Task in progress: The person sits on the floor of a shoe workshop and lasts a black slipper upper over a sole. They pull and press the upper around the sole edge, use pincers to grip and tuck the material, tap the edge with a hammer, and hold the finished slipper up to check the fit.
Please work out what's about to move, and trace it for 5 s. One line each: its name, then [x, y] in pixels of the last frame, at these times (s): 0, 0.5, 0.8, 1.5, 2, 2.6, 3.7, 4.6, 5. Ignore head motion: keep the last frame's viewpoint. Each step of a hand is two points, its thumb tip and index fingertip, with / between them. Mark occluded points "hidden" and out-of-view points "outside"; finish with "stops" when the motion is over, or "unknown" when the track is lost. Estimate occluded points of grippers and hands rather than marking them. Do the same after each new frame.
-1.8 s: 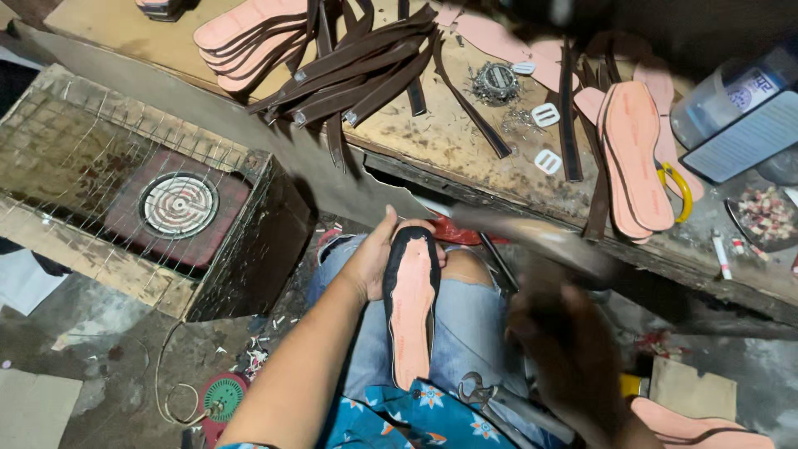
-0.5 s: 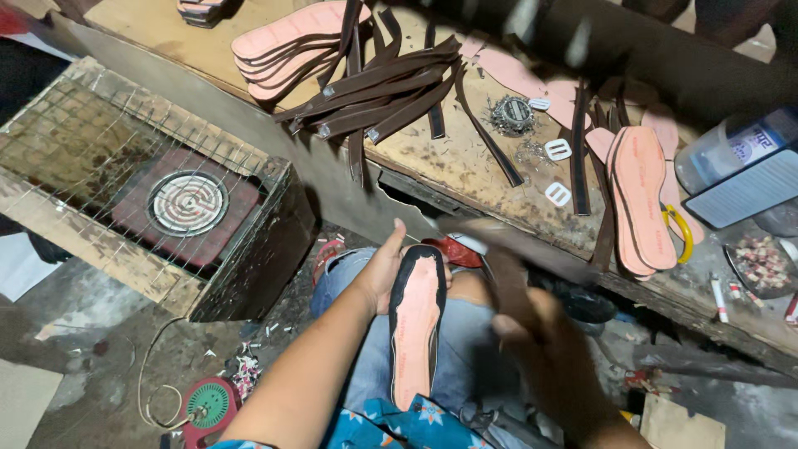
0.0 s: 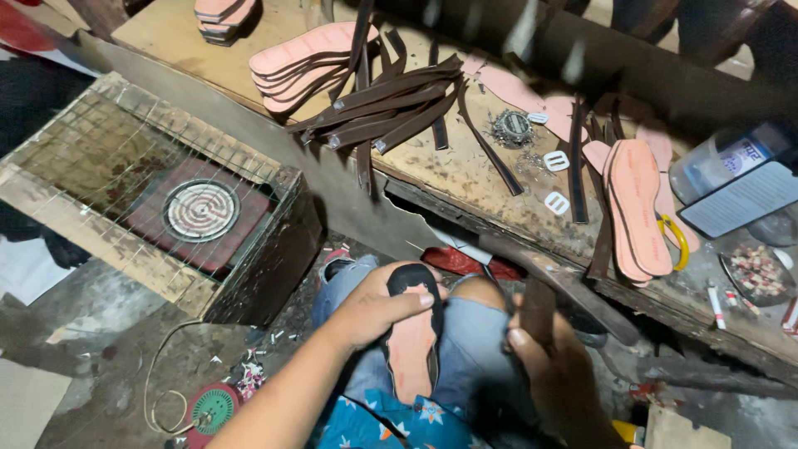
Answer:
black slipper on a last with pink insole: [413, 331] [391, 306] [382, 293] [410, 306] [398, 300] [337, 310] [326, 279] [358, 257] [377, 259]
wooden-handled cobbler's hammer: [539, 312] [503, 330] [489, 319] [590, 346] [538, 340] [491, 299] [520, 214] [541, 226] [541, 226]
left hand: [428, 298]/[439, 285] [409, 319]/[414, 292] [400, 305]/[403, 272] [378, 296]/[376, 273] [373, 297]/[371, 272] [340, 306]/[339, 269] [332, 284]/[318, 242] [361, 279]/[347, 233] [345, 277]/[350, 260]
right hand: [519, 337]/[520, 314] [519, 365]/[525, 320] [483, 352]/[495, 301] [445, 354]/[449, 332] [413, 332]/[421, 323] [499, 322]/[496, 279] [526, 245]/[531, 207] [383, 284]/[394, 258] [374, 301]/[376, 264]

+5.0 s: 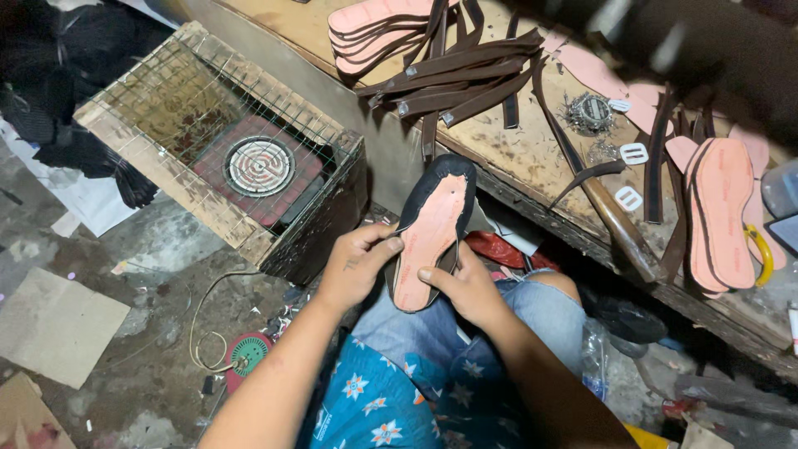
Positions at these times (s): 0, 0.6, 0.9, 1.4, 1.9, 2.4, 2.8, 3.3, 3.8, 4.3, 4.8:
black slipper on a last with pink insole: [431, 232] [424, 298] [448, 317] [446, 326] [451, 314] [445, 325] [463, 330] [471, 335] [473, 332] [455, 304] [446, 275]
left hand: [398, 246]/[404, 230] [410, 287]/[422, 245] [440, 323]/[449, 278] [442, 315]/[448, 280] [432, 312]/[422, 279] [460, 346]/[456, 253] [489, 341]/[479, 250] [479, 336]/[489, 260] [490, 346]/[485, 258] [471, 338]/[445, 240] [451, 301]/[441, 217]
right hand: [424, 274]/[429, 238] [469, 279]/[462, 234] [498, 250]/[474, 233] [470, 289]/[461, 251] [482, 304]/[472, 280] [477, 308]/[480, 276] [493, 320]/[492, 303] [509, 315]/[509, 303] [510, 338]/[517, 309] [535, 427]/[548, 403] [528, 413]/[529, 357]

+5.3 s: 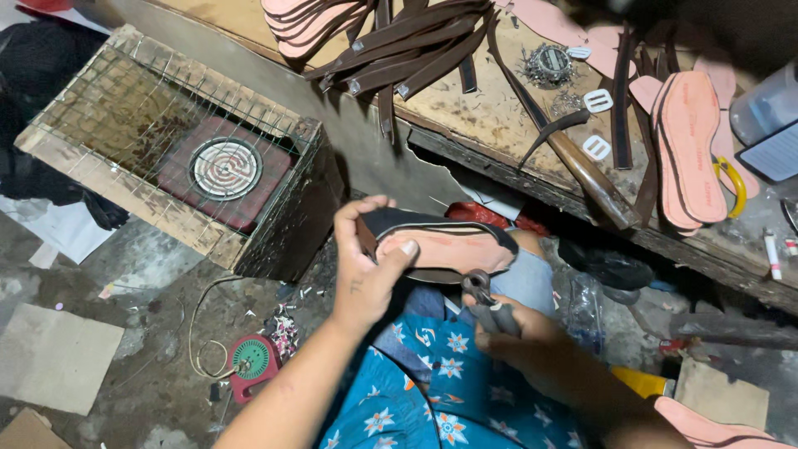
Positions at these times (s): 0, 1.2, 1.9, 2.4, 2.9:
black slipper on a last with pink insole: [439, 246] [450, 260] [451, 247] [461, 267] [458, 262]
metal lasting pincers: [490, 307] [435, 288] [443, 291] [438, 314] [430, 306]
left hand: [411, 248]/[377, 206] [403, 268]/[399, 245] [403, 281]/[418, 253] [404, 293]/[422, 260] [400, 290]/[419, 254]
right hand: [481, 339]/[468, 308] [431, 296]/[444, 281] [448, 318]/[445, 272] [446, 343]/[446, 320] [439, 341]/[440, 312]

